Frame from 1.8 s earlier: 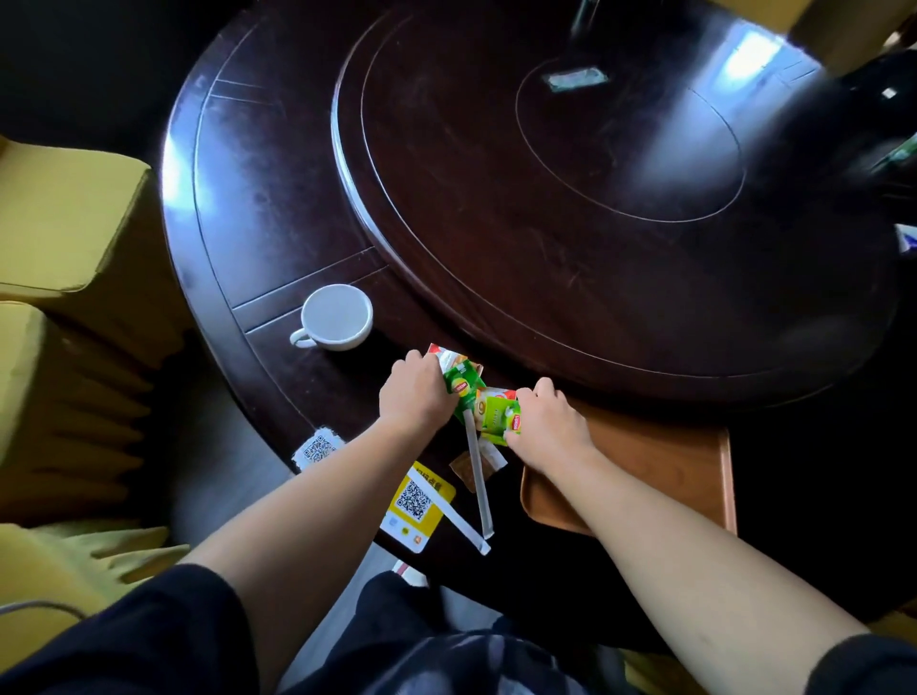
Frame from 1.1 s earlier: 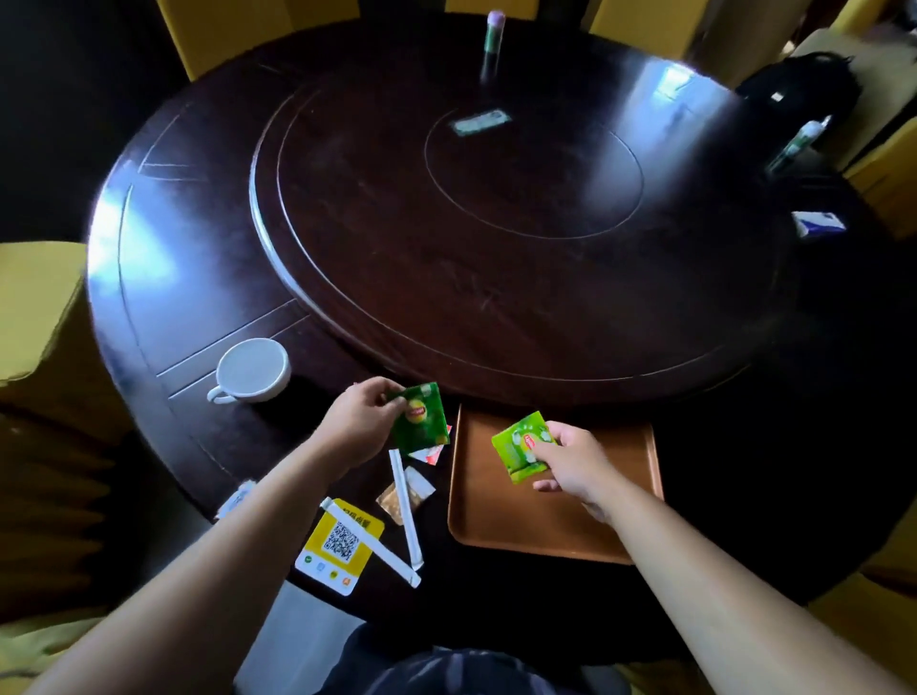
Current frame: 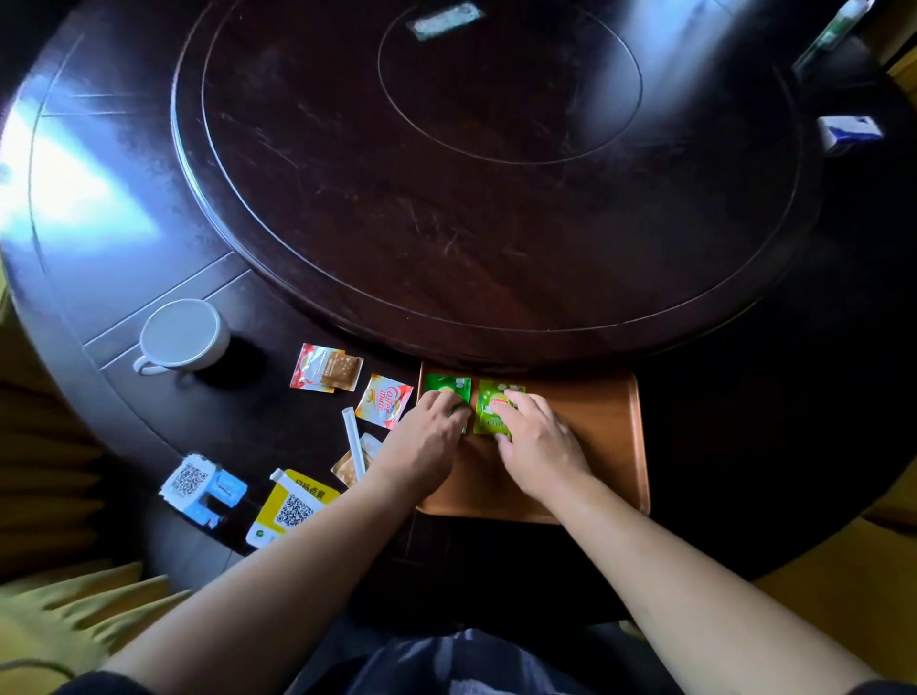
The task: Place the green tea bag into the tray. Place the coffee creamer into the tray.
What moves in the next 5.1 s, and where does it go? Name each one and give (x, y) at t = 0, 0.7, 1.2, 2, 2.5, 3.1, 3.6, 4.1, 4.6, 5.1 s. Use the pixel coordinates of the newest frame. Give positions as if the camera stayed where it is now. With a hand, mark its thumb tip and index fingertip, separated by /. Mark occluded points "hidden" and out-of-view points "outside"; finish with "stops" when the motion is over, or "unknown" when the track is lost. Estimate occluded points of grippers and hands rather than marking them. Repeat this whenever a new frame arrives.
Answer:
red and white creamer packet: (314, 367) (314, 367) (314, 367) (306, 367) (250, 399) (424, 447) (447, 448) (458, 444) (463, 457) (461, 456)
red and white creamer packet: (384, 401) (384, 401) (384, 401) (376, 402) (379, 416) (499, 461) (499, 453) stops
left hand: (448, 436)/(468, 412) (451, 416)/(463, 394) (314, 398)/(307, 384) (328, 393)/(297, 354) (238, 399)/(232, 389) (415, 449)/(412, 447) (434, 442)/(419, 422) (442, 480)/(451, 459) (452, 450)/(472, 448) (436, 494)/(463, 464)
right hand: (502, 440)/(492, 407) (503, 419)/(495, 391) (408, 415)/(413, 394) (375, 411)/(388, 382) (374, 420)/(375, 411) (501, 454)/(498, 458) (498, 447)/(500, 418) (510, 473)/(502, 440) stops

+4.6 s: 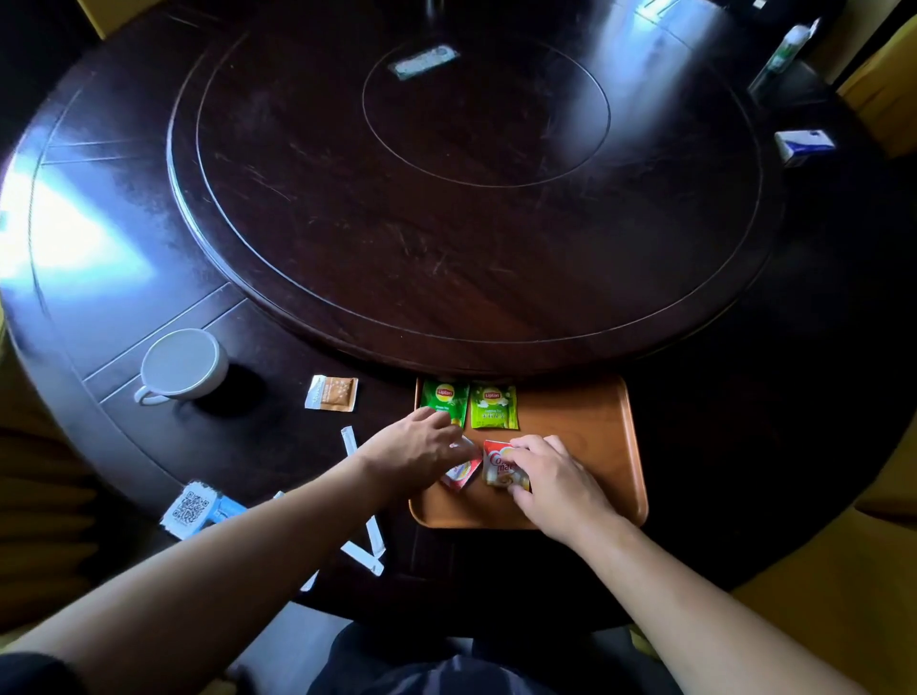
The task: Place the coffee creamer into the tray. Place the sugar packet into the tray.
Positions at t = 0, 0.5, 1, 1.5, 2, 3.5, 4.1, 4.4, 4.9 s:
red and white creamer packet: (461, 467) (459, 467) (453, 447) (445, 446) stops
red and white creamer packet: (503, 464) (502, 463) (491, 449) stops
brown sugar packet: (332, 393) (332, 393) (332, 393) (332, 393) (332, 393) (332, 393) (340, 392) (341, 391) (382, 433)
brown sugar packet: (349, 481) (349, 481) (349, 481) (349, 481) (349, 481) (349, 481) (346, 458) (393, 434) (493, 472)
left hand: (450, 462)/(470, 459) (436, 507)/(462, 476) (441, 482)/(444, 459) (430, 429)/(442, 402) (443, 423)/(447, 412) (313, 401)/(301, 399) (334, 386)/(312, 378) (342, 391)/(319, 386) (384, 429)/(382, 420)
right hand: (514, 484)/(503, 451) (511, 484)/(504, 452) (495, 472)/(495, 449) (505, 419)/(495, 395) (503, 426)/(498, 409) (384, 457)/(387, 447) (364, 442)/(372, 448) (417, 421)/(418, 425) (510, 461)/(502, 449)

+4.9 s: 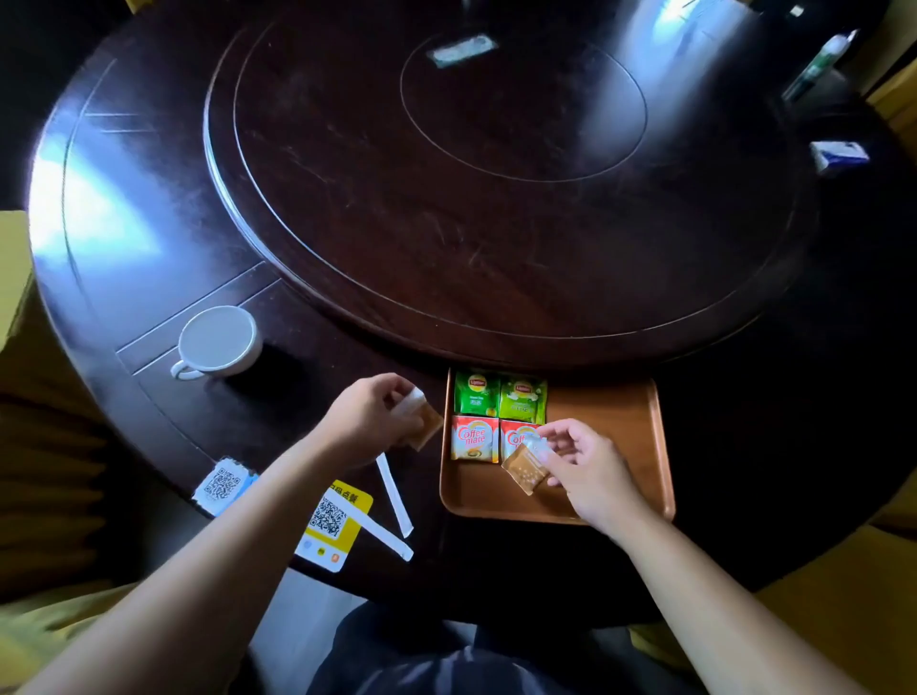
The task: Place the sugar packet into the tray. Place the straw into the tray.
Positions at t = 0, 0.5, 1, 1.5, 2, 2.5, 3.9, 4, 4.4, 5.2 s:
brown sugar packet: (417, 420) (475, 483) (478, 483) (481, 484) (473, 480) stops
brown sugar packet: (527, 464) (529, 491) (522, 489) (517, 489) (521, 492) stops
paper-wrapped straw: (365, 522) (365, 522) (365, 522) (365, 522) (354, 526) (349, 526) (599, 447) (600, 447) (596, 447) (592, 446)
paper-wrapped straw: (391, 484) (391, 484) (391, 484) (391, 484) (391, 484) (381, 475) (629, 452) (629, 452) (620, 450) (620, 449)
left hand: (420, 416)/(418, 406) (476, 489)/(475, 453) (484, 501)/(489, 489) (485, 510)/(489, 490) (349, 490)/(336, 503) (345, 508)/(329, 530) (590, 432)/(595, 428) (591, 431)/(591, 424) stops
right hand: (543, 454)/(536, 441) (535, 476)/(531, 470) (529, 502)/(517, 468) (519, 502)/(512, 469) (450, 481)/(451, 466) (382, 490)/(399, 478) (627, 466)/(631, 474) (626, 465)/(628, 472) (622, 465)/(626, 471) (616, 466)/(629, 474)

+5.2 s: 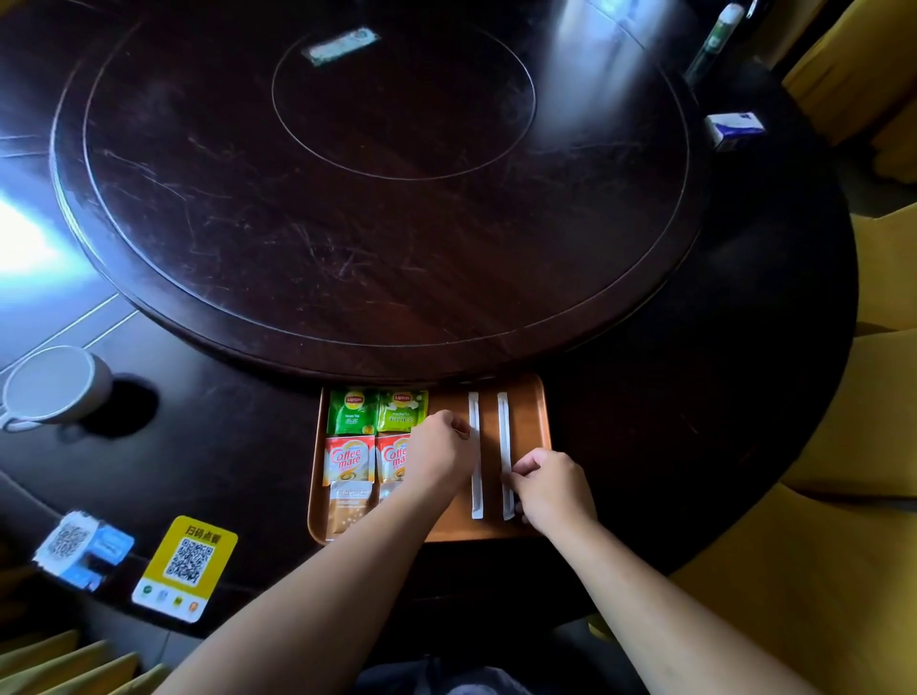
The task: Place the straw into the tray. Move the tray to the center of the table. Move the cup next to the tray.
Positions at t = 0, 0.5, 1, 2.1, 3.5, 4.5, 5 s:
paper-wrapped straw: (476, 454) (450, 264) stops
paper-wrapped straw: (506, 454) (475, 264) stops
brown tray: (433, 459) (433, 459) (433, 464) (331, 407) (414, 260) stops
left hand: (469, 433)/(471, 434) (371, 412)/(362, 408) (331, 457)/(325, 438) (194, 426)/(189, 390) (310, 260)/(312, 246) (86, 406)/(75, 401) (26, 446)/(2, 424)
right hand: (501, 472)/(512, 481) (526, 453)/(535, 446) (545, 453)/(559, 424) (476, 404)/(473, 385) (521, 262)/(515, 250) (288, 351)/(292, 345) (243, 375)/(240, 338)

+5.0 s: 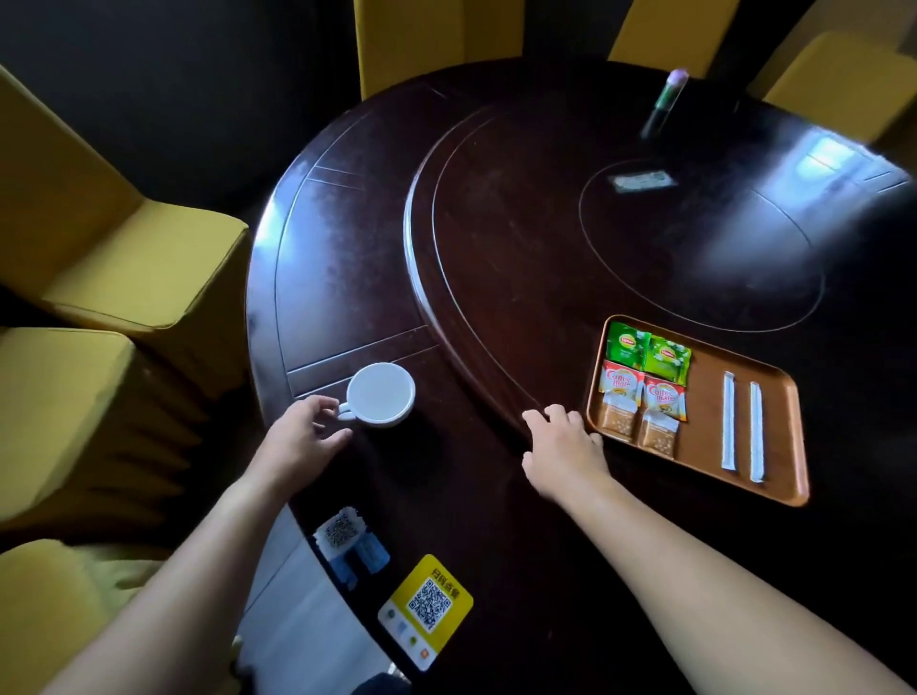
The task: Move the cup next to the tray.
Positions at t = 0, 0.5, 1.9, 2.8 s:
white cup: (381, 396) (392, 391) (569, 342) (573, 338)
left hand: (350, 439)/(341, 412) (360, 405)/(352, 404) (543, 346)/(538, 329) (593, 369)/(566, 304)
right hand: (527, 452)/(530, 416) (536, 459)/(534, 406) (566, 470)/(555, 420) (568, 459)/(558, 415)

